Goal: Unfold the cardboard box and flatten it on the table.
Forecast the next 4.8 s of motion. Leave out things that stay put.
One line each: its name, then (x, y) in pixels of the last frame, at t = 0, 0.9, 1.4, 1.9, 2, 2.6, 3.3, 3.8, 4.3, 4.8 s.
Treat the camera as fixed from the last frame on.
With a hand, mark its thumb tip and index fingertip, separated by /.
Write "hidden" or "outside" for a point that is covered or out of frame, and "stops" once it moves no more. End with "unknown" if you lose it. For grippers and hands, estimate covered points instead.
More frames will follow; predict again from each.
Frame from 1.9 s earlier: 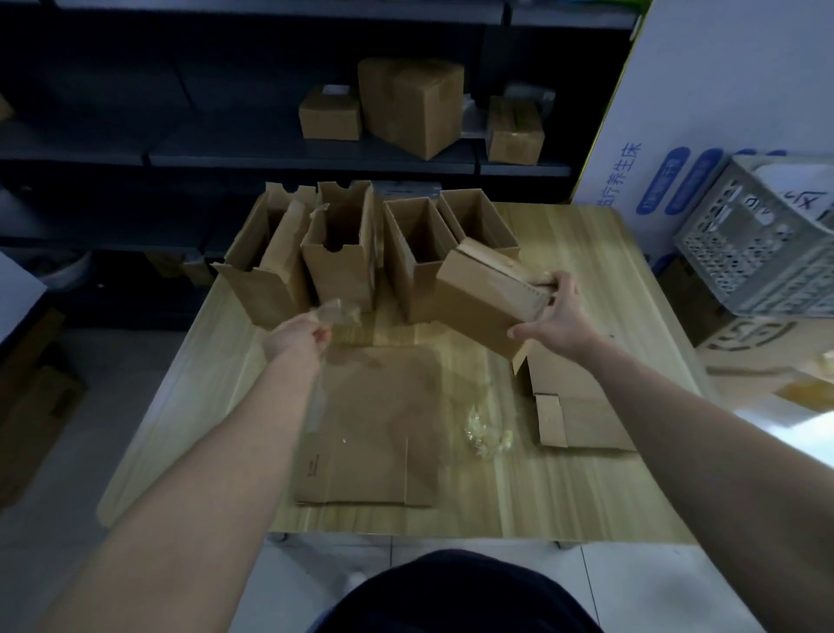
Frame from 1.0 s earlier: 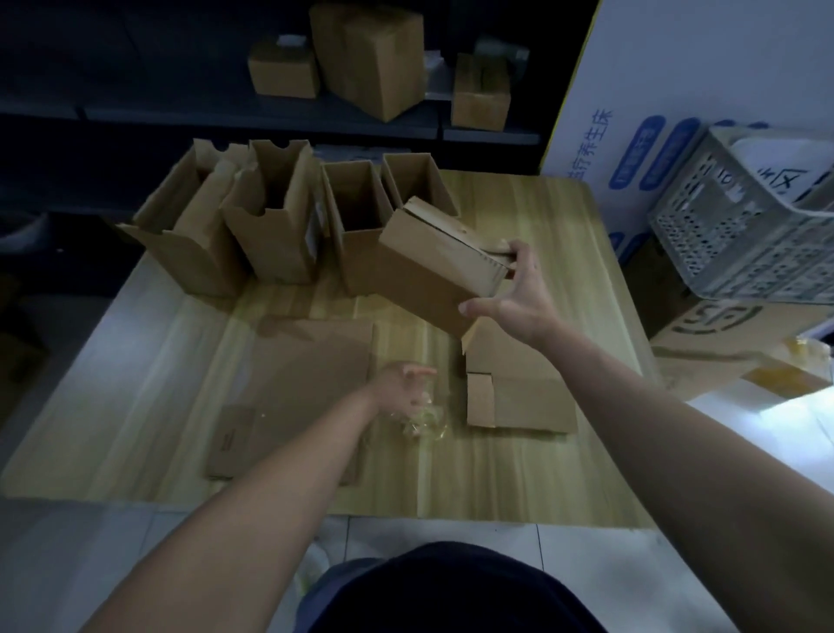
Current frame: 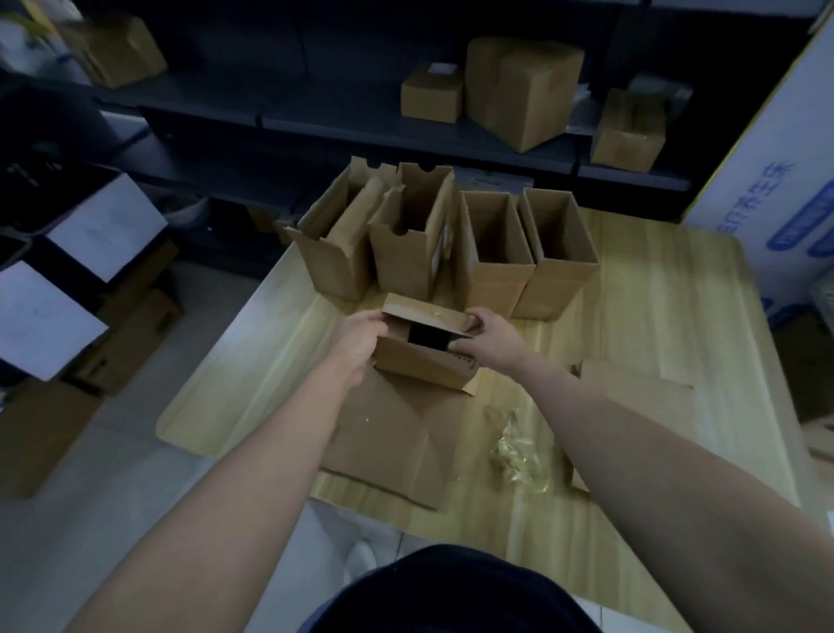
small brown cardboard box: (425, 343) (391, 317) (380, 331) (415, 344) (439, 346) (690, 397) (704, 310) (678, 346) (632, 431) (649, 439)
left hand: (386, 333)/(392, 313) (365, 313)/(338, 277) (354, 318)/(335, 301) (397, 315)/(378, 302) (420, 316)/(402, 297) (624, 321)/(639, 323) (632, 313)/(629, 308) (638, 344)/(625, 344) (604, 427)/(570, 399) (611, 424)/(583, 386)
right hand: (447, 343)/(465, 314) (430, 303)/(425, 287) (437, 322)/(416, 300) (466, 324)/(458, 324) (490, 317)/(493, 328) (729, 384)/(731, 402) (745, 324)/(785, 325) (703, 347)/(718, 350) (665, 448)/(681, 448) (679, 462)/(696, 456)

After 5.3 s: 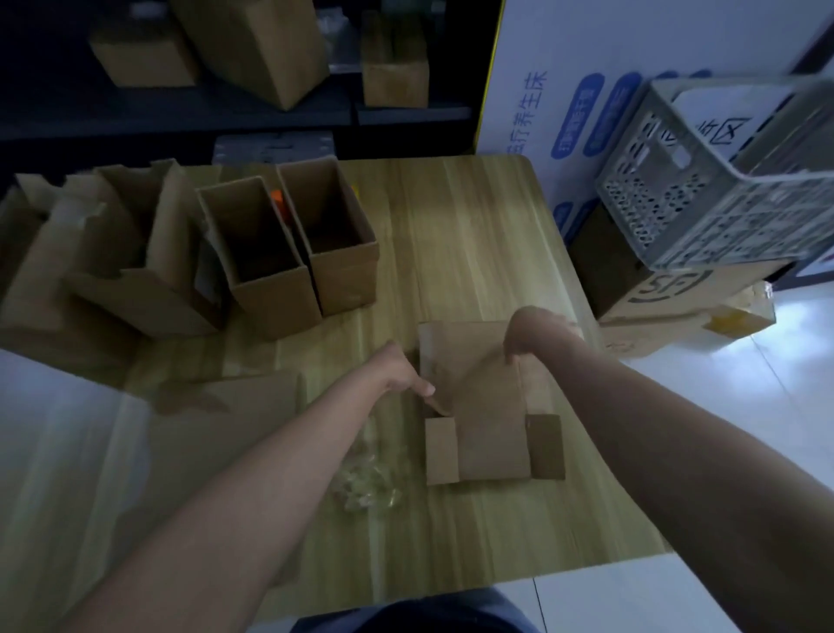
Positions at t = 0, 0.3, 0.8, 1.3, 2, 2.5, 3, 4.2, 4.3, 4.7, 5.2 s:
narrow brown cardboard box: (331, 235) (331, 235) (344, 220) (414, 233) (449, 329) (427, 330) stops
left hand: (431, 390)/(392, 346) (342, 319)/(339, 313) (275, 281)/(284, 270) (348, 235)/(339, 207) (393, 316)/(389, 286) (385, 323)/(379, 304) (381, 318)/(381, 318) (386, 321)/(379, 296) (384, 315)/(381, 301) (373, 309)/(384, 314) (381, 326)/(376, 320)
right hand: (510, 360)/(527, 337) (359, 277)/(352, 238) (348, 205)/(344, 205) (444, 156)/(455, 175) (474, 259)/(484, 278) (449, 256)/(466, 269) (448, 259)/(465, 277) (447, 256)/(471, 262) (447, 257)/(470, 263) (445, 258)/(464, 271) (445, 259)/(469, 262)

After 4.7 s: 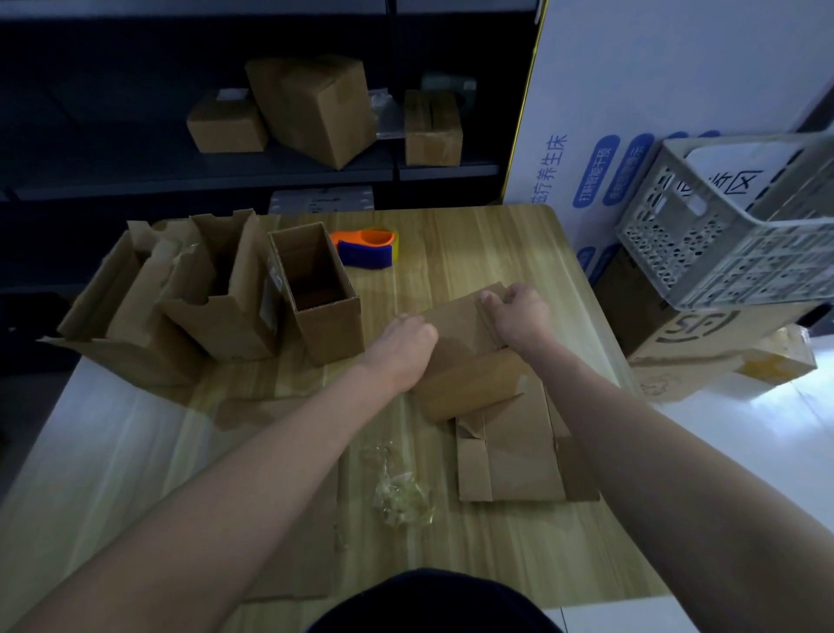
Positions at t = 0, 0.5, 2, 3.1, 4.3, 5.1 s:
narrow brown cardboard box: (467, 352) (463, 354) (461, 356) (484, 333) (391, 352) (375, 301)
strip of clear tape: hidden hidden (412, 334) (421, 309) hidden (343, 281)
left hand: (423, 332)/(431, 338) (429, 347)/(425, 342) (416, 334)/(409, 340) (431, 290)/(429, 302) (373, 290)/(368, 295) (350, 273)/(356, 278)
right hand: (484, 290)/(500, 302) (485, 291)/(505, 295) (485, 291)/(505, 293) (525, 274)/(546, 263) (374, 332)/(447, 275) (349, 336)/(402, 242)

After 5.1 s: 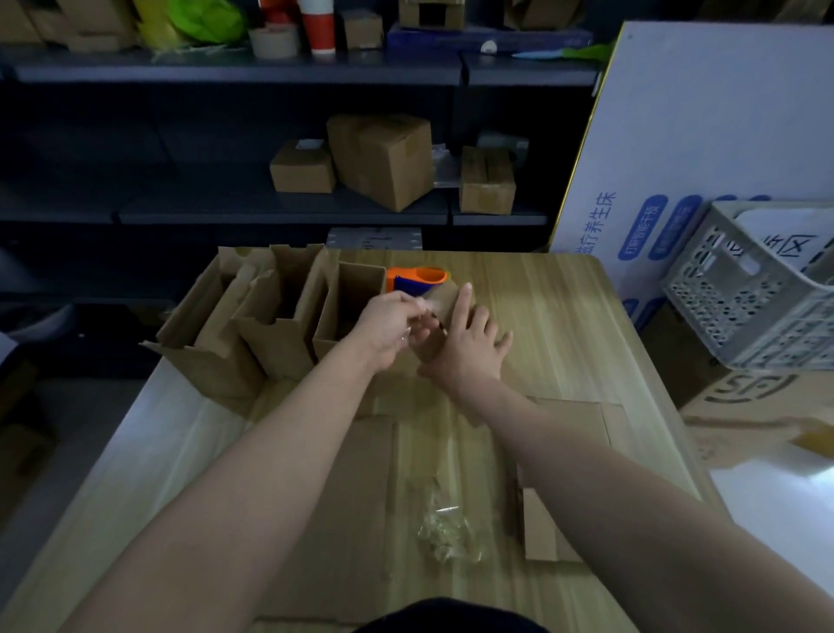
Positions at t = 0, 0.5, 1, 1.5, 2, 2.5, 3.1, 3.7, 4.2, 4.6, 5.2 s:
narrow brown cardboard box: (443, 333) (508, 326) (551, 321) (539, 348) (490, 391) (465, 375) (464, 340) (482, 342) (471, 362) (432, 388) (268, 530)
strip of clear tape: (427, 311) (427, 299) (472, 474) (461, 527) (454, 525) hidden hidden hidden hidden hidden hidden
left hand: (425, 305)/(431, 310) (377, 277)/(392, 286) (462, 462)/(478, 466) (454, 528)/(443, 504) (444, 327)/(428, 325) (416, 330)/(413, 343) (430, 341)/(396, 321) (416, 315)/(425, 328) (440, 335)/(427, 317) (382, 347)/(383, 340) (253, 478)/(241, 479)
right hand: (413, 364)/(471, 281) (490, 371)/(499, 279) (538, 352)/(583, 267) (530, 377)/(560, 285) (463, 391)/(478, 307) (486, 352)/(490, 348) (473, 309)/(490, 307) (497, 337)/(513, 319) (476, 368)/(444, 361) (466, 347)/(472, 341) (363, 474)/(374, 494)

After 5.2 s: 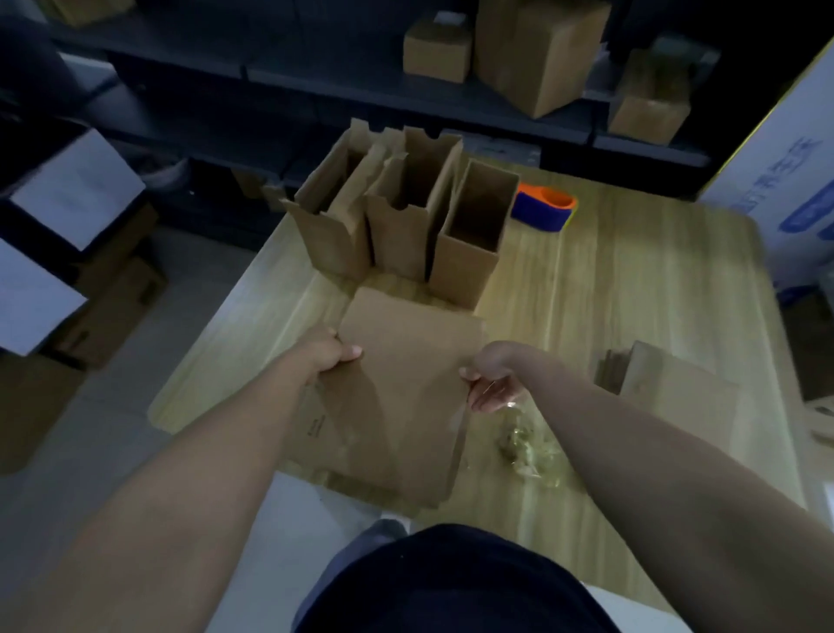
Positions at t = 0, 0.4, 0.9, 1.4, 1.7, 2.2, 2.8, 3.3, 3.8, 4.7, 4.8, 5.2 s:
narrow brown cardboard box: (388, 395) (403, 393) (327, 371) stops
narrow brown cardboard box: (474, 232) (474, 232) (474, 232) (474, 232) (473, 232) (523, 252) (532, 296) (537, 299) (537, 299) (534, 301) (532, 299) (520, 297)
left hand: (362, 351)/(348, 349) (379, 360)/(355, 342) (307, 351)/(280, 340) (324, 309)/(324, 297) (414, 260)/(422, 252) (496, 244)/(489, 207) (496, 271)/(492, 259) (493, 276)/(500, 283) (508, 259)/(503, 265) (523, 272)/(527, 276) (508, 267)/(512, 266) (463, 270)/(443, 265)
right hand: (462, 375)/(472, 395) (454, 387)/(459, 387) (386, 364)/(391, 365) (439, 297)/(436, 291) (484, 256)/(485, 254) (576, 217)/(571, 215) (559, 260)/(590, 234) (554, 266)/(582, 225) (553, 268)/(579, 229) (553, 268)/(575, 230) (553, 266)/(573, 228) (549, 264)/(565, 229)

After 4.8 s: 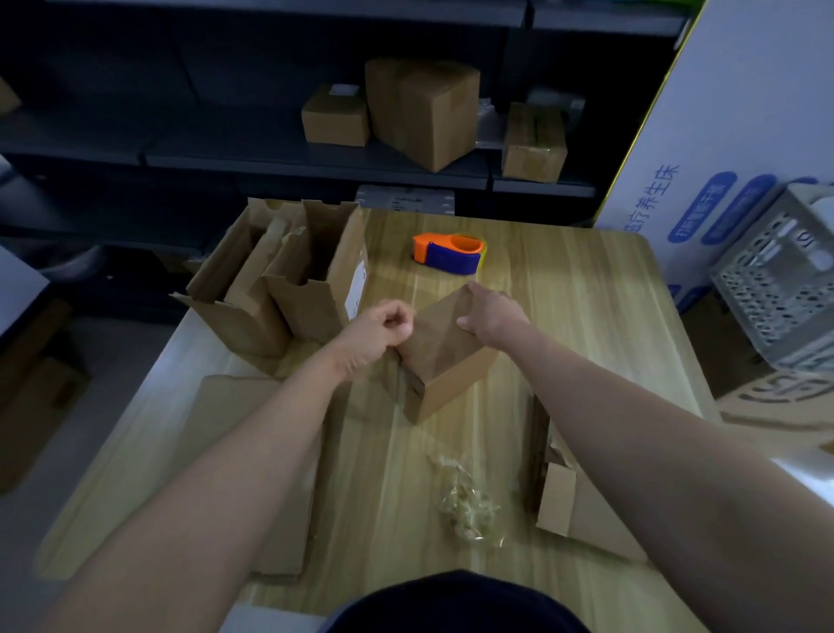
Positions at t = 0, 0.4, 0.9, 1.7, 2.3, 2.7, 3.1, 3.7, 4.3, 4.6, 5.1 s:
narrow brown cardboard box: (447, 352) (439, 350) (442, 345) (455, 358) (464, 352) (464, 348) (478, 327) (536, 290) (513, 329) (488, 355) (476, 363)
strip of clear tape: hidden (376, 348) (399, 327) (453, 317) (423, 314) (407, 315) (407, 290) (452, 448) (473, 504) (474, 496) (475, 513)
left hand: (410, 331)/(409, 333) (371, 337)/(346, 338) (395, 324)/(382, 302) (455, 316)/(434, 306) (457, 323)/(409, 323) (397, 304)/(407, 317) (395, 293)/(402, 284) (469, 428)/(467, 422) (483, 502)/(477, 476) (473, 492)/(476, 485) (473, 495)/(451, 467)
right hand: (459, 318)/(474, 277) (456, 317)/(466, 280) (429, 374)/(400, 279) (463, 376)/(484, 300) (459, 375)/(474, 296) (464, 369)/(477, 292) (489, 353)/(500, 272) (536, 331)/(601, 272) (528, 373)/(576, 303) (506, 396)/(543, 320) (495, 398)/(526, 320)

